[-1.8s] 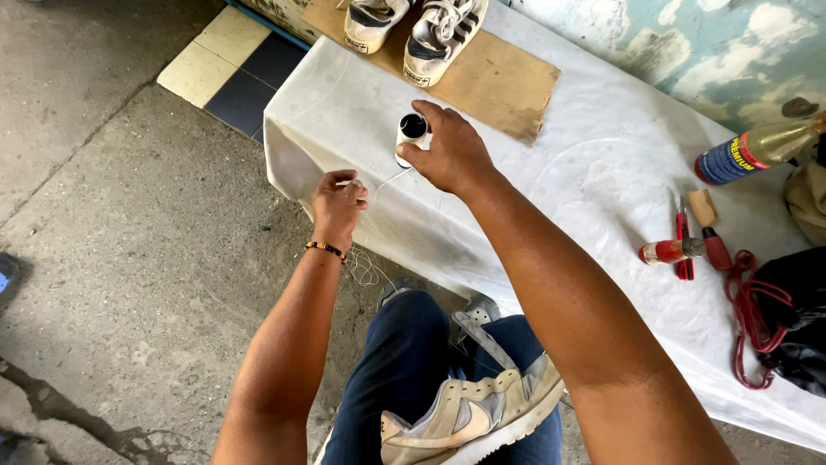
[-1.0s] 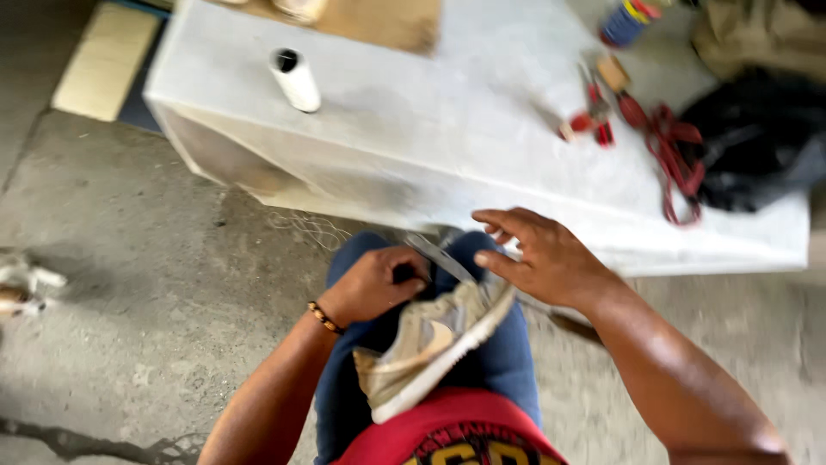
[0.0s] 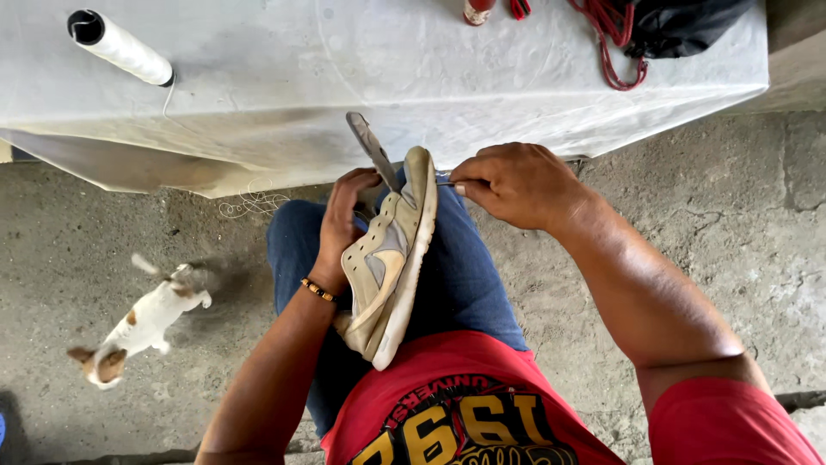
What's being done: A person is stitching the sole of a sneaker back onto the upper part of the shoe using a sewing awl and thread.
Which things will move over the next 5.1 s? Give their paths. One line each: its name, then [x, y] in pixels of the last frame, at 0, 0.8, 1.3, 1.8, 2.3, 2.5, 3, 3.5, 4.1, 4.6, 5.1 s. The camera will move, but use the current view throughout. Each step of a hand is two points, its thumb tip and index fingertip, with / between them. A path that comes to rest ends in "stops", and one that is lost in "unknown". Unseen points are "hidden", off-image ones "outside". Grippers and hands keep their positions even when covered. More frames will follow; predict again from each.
wooden-handled sewing awl: [475, 185] [473, 193] [471, 198] [468, 202] [472, 188] [485, 188] [501, 210] [457, 199] [478, 186] [486, 192] [483, 195]
length of white stitching thread: [258, 204] [342, 213] [357, 220] [260, 207] [260, 203] [436, 182] [446, 183] [437, 181] stops
left hand: [397, 213]/[376, 173] [298, 213]/[312, 219] [401, 232]/[413, 234] [398, 214]/[408, 232] [398, 213]/[397, 242] [405, 229]/[392, 247] [395, 234]/[397, 237] [342, 249]/[351, 238] [345, 232]/[349, 235] stops
right hand: [457, 182]/[454, 179] [455, 191]/[449, 189] [445, 197]/[450, 205] [439, 206]/[446, 208] [429, 198]/[478, 200] [435, 195]/[489, 197] [477, 176]/[476, 193] [427, 211]/[444, 210] [456, 184]/[445, 176] [466, 189]/[455, 184] [470, 195]/[452, 192]

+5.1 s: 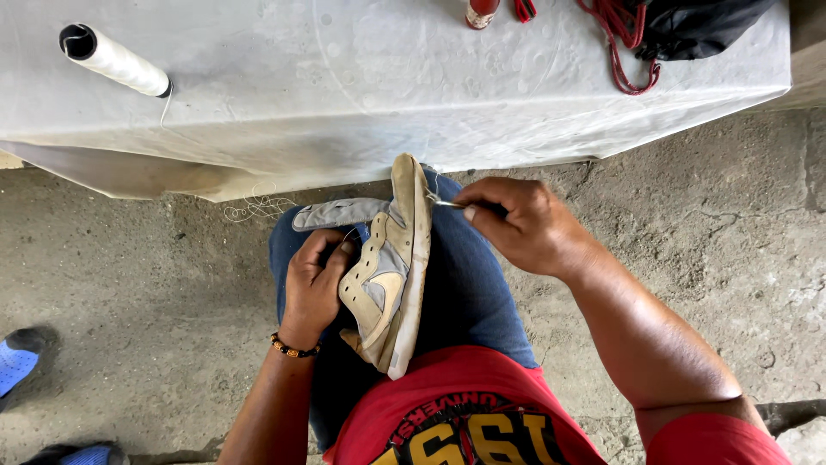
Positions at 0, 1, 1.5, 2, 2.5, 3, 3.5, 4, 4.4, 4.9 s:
wooden-handled sewing awl: [483, 208] [458, 193] [469, 188] [486, 235] [453, 194] [446, 198] [452, 196] [554, 155] [512, 192] [456, 189]
length of white stitching thread: [434, 195] [425, 186] [427, 185] [446, 192] [432, 194] [351, 234] [344, 229] [439, 185] stops
left hand: [343, 237]/[350, 243] [306, 229]/[316, 245] [362, 235]/[370, 230] [363, 228]/[372, 221] [369, 240]/[373, 235] [328, 243]/[318, 268] [315, 234]/[314, 245] [358, 251]/[366, 253] [372, 236]/[409, 237] [410, 244]/[422, 238]
right hand: [470, 207]/[451, 202] [434, 186]/[426, 167] [441, 193]/[436, 172] [480, 187]/[486, 215] [407, 212]/[443, 199] [409, 214]/[440, 211] [423, 211]/[439, 205] [523, 120]/[520, 126] [474, 165]/[469, 148] [426, 173]/[414, 153]

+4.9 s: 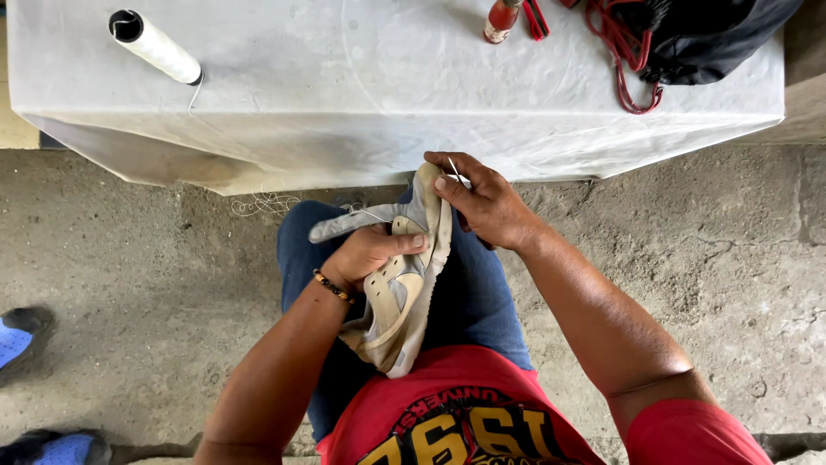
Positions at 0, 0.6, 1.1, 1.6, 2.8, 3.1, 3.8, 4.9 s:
wooden-handled sewing awl: [467, 192] [518, 186] [486, 241] [488, 241] [491, 225] [490, 224] [487, 226] [491, 213]
length of white stitching thread: [365, 213] [365, 213] [365, 213] [365, 213] [365, 213] [365, 213] [365, 213] [388, 210]
left hand: [418, 244]/[429, 240] [397, 251]/[415, 244] [395, 248]/[411, 243] [394, 247]/[411, 237] [440, 240]/[438, 230] [442, 237]/[438, 230] [446, 237]/[441, 226] [363, 205]/[371, 196]
right hand: [440, 174]/[429, 156] [510, 191]/[496, 171] [482, 245]/[463, 221] [485, 242]/[461, 223] [500, 226]/[460, 215] [497, 225]/[456, 215] [488, 228]/[452, 220] [485, 214]/[461, 205]

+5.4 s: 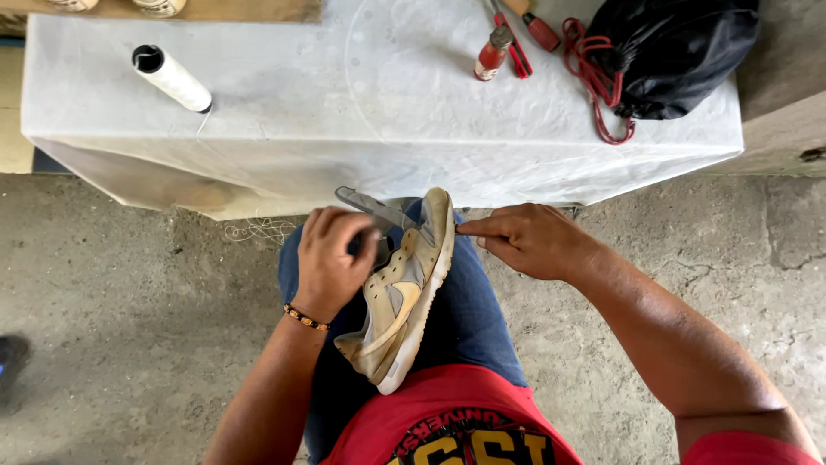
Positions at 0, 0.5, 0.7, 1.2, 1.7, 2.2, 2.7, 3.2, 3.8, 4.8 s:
wooden-handled sewing awl: [490, 235] [484, 234] [481, 235] [488, 233] [487, 232] [489, 233] [484, 232] [476, 236] [474, 233] [498, 232]
length of white stitching thread: [390, 226] [391, 231] [389, 231] [311, 255] [368, 224] [357, 238] [363, 270] [266, 231] [268, 228] [276, 230]
left hand: [374, 227]/[373, 222] [392, 224]/[390, 229] [388, 234]/[386, 231] [299, 270]/[284, 266] [358, 249]/[370, 211] [339, 245]/[340, 238] [355, 278]/[361, 274] [414, 244]/[425, 252] [398, 252]/[411, 247] [403, 256]/[412, 245]
right hand: [480, 236]/[458, 228] [472, 235]/[451, 228] [473, 238]/[449, 228] [479, 234]/[454, 227] [478, 232]/[454, 224] [481, 232]/[456, 225] [473, 234]/[454, 227] [453, 235]/[454, 236] [448, 235]/[459, 240] [455, 237]/[502, 244]

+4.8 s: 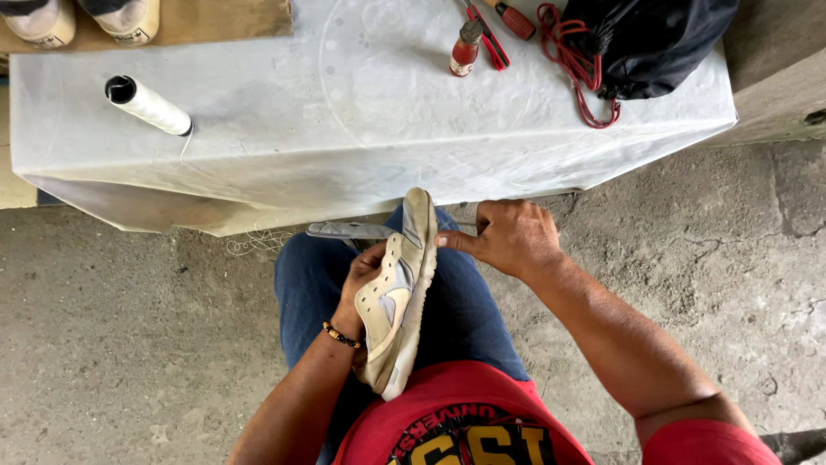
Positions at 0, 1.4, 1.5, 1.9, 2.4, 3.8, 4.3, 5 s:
wooden-handled sewing awl: [481, 226] [448, 238] [448, 239] [470, 232] [469, 230] [521, 243] [458, 226] [473, 233]
length of white stitching thread: [263, 242] [436, 224] [433, 224] [434, 221] [432, 220] [453, 210] [431, 216] [441, 230]
left hand: [394, 257]/[403, 245] [348, 272]/[341, 282] [313, 270]/[311, 290] [313, 268]/[310, 295] [329, 265]/[332, 281] [343, 260]/[350, 273] [347, 256]/[365, 271] [349, 251]/[378, 256]
right hand: [438, 234]/[488, 237] [412, 256]/[438, 243] [412, 255]/[436, 243] [461, 238]/[449, 233] [459, 234]/[444, 226] [517, 214]/[489, 198] [437, 226]/[429, 202] [458, 225]/[447, 215]

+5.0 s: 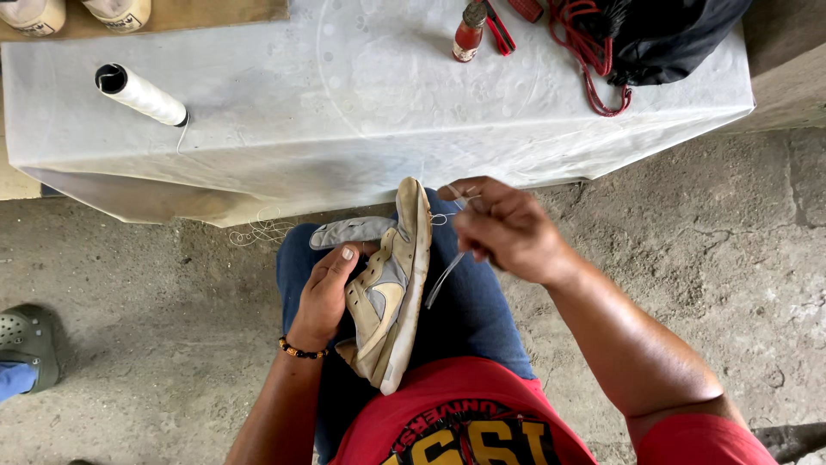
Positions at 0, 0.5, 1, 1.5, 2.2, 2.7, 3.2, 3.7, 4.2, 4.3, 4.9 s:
wooden-handled sewing awl: [479, 226] [452, 217] [446, 221] [448, 220] [521, 184] [441, 202] [477, 221] [470, 245] [471, 244] [472, 244] [481, 237]
length of white stitching thread: [445, 222] [434, 222] [360, 259] [354, 258] [462, 221] [427, 197] stops
left hand: [351, 243]/[381, 249] [353, 246]/[387, 263] [339, 262]/[334, 290] [314, 262]/[315, 287] [379, 245]/[412, 247] [396, 263]/[416, 257] [390, 266]/[400, 253] [387, 264]/[394, 251] [386, 263]/[397, 249] [386, 264]/[396, 251] [403, 251]/[410, 248]
right hand: [463, 217]/[452, 207] [414, 240]/[444, 225] [412, 238]/[443, 234] [421, 238]/[448, 241] [494, 179]/[501, 165] [412, 200]/[410, 179] [469, 215]/[448, 204] [464, 245]/[438, 229] [467, 244]/[439, 230] [467, 243]/[439, 229] [488, 241]/[452, 230]

